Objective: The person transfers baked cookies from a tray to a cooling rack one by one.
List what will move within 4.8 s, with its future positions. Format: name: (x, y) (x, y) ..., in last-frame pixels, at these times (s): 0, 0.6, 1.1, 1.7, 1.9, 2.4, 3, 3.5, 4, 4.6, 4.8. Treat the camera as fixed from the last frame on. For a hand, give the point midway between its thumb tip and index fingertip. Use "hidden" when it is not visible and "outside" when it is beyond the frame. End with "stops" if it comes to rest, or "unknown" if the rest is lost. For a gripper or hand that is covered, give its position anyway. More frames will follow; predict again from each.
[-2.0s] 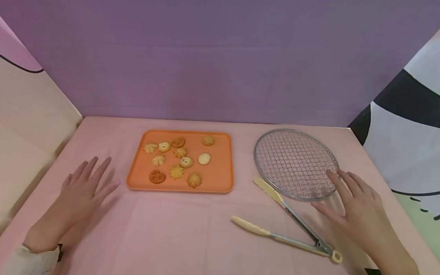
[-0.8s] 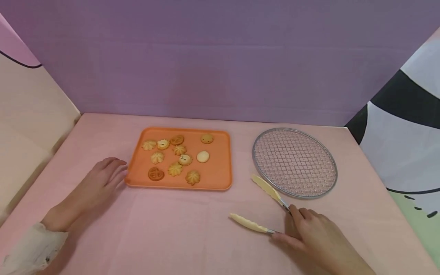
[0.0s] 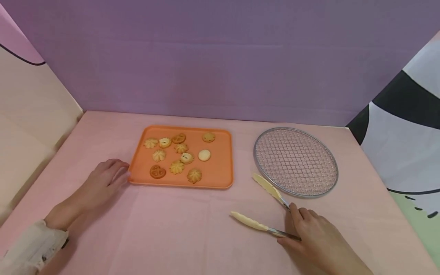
metal tongs with cream tips: (280, 216) (274, 212) (272, 197) (261, 182) (258, 178) (252, 153) (239, 145) (232, 147) (229, 147) stops
right hand: (291, 223) (287, 213) (287, 199) (276, 185) (272, 178) (265, 158) (252, 152) (248, 153) (245, 154) (242, 156) (242, 157)

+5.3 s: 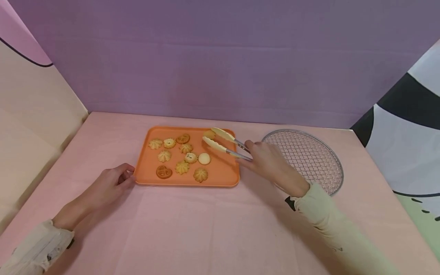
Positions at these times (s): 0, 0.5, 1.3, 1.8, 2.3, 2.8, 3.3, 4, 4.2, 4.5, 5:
metal tongs with cream tips: (233, 147) (242, 151) (263, 153) (281, 153) (297, 152) (299, 153) (300, 155) (302, 155) (303, 155) (297, 154) (273, 166)
round golden-brown cookie: (209, 134) (217, 137) (238, 137) (257, 134) (274, 134) (277, 137) (277, 140) stops
right hand: (251, 157) (260, 162) (276, 159) (292, 158) (306, 157) (308, 159) (309, 162) (312, 162) (313, 161) (308, 160) (285, 171)

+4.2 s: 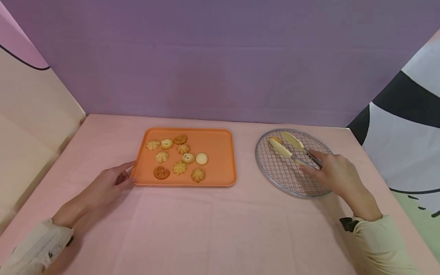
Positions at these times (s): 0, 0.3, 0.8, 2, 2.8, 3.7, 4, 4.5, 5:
metal tongs with cream tips: (300, 154) (293, 153) (270, 165) (226, 177) (224, 176) (224, 174) (227, 176) (234, 177) (243, 175)
golden flower-shaped cookie: (198, 175) (198, 175) (198, 175) (198, 175) (198, 175) (199, 169) (201, 170) (208, 170) (218, 165)
right hand: (310, 160) (304, 159) (282, 170) (240, 179) (238, 178) (238, 177) (240, 178) (247, 179) (258, 178)

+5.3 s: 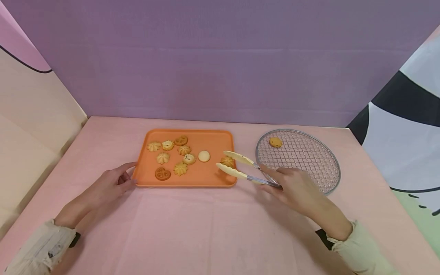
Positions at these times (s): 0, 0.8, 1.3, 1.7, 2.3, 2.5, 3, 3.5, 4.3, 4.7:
metal tongs with cream tips: (253, 172) (291, 153) (309, 151) (315, 152) (315, 154) (315, 154) (311, 152) (305, 151) (269, 163) (251, 165)
golden flower-shaped cookie: (228, 162) (271, 140) (288, 137) (295, 138) (295, 140) stops
right hand: (265, 175) (302, 160) (318, 156) (324, 156) (325, 158) (324, 158) (322, 157) (314, 156) (280, 167) (266, 169)

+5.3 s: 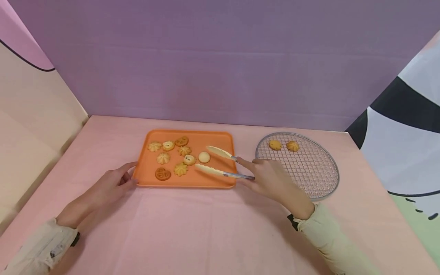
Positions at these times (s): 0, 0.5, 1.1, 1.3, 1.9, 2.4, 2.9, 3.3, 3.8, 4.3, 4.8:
metal tongs with cream tips: (230, 167) (228, 166) (228, 165) (228, 165) (229, 166) (242, 165) (252, 169) (266, 166) (282, 163) (275, 172) (273, 172)
plain pale round cookie: (204, 157) (204, 157) (204, 157) (204, 157) (204, 157) (215, 156) (225, 159) (239, 153) (250, 163) stops
right hand: (244, 169) (242, 169) (242, 169) (242, 169) (243, 170) (255, 169) (266, 174) (280, 172) (294, 169) (288, 176) (286, 176)

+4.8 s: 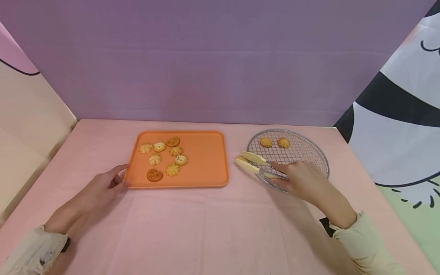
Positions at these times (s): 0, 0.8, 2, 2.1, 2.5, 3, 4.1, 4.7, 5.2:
metal tongs with cream tips: (265, 169) (275, 161) (323, 152) (322, 152) (325, 156) (329, 156) (312, 153) (291, 156) (272, 160)
plain pale round cookie: (241, 160) (246, 150) (294, 140) (294, 140) (297, 145) stops
right hand: (277, 172) (288, 166) (331, 158) (332, 159) (334, 161) (337, 162) (322, 158) (303, 162) (286, 164)

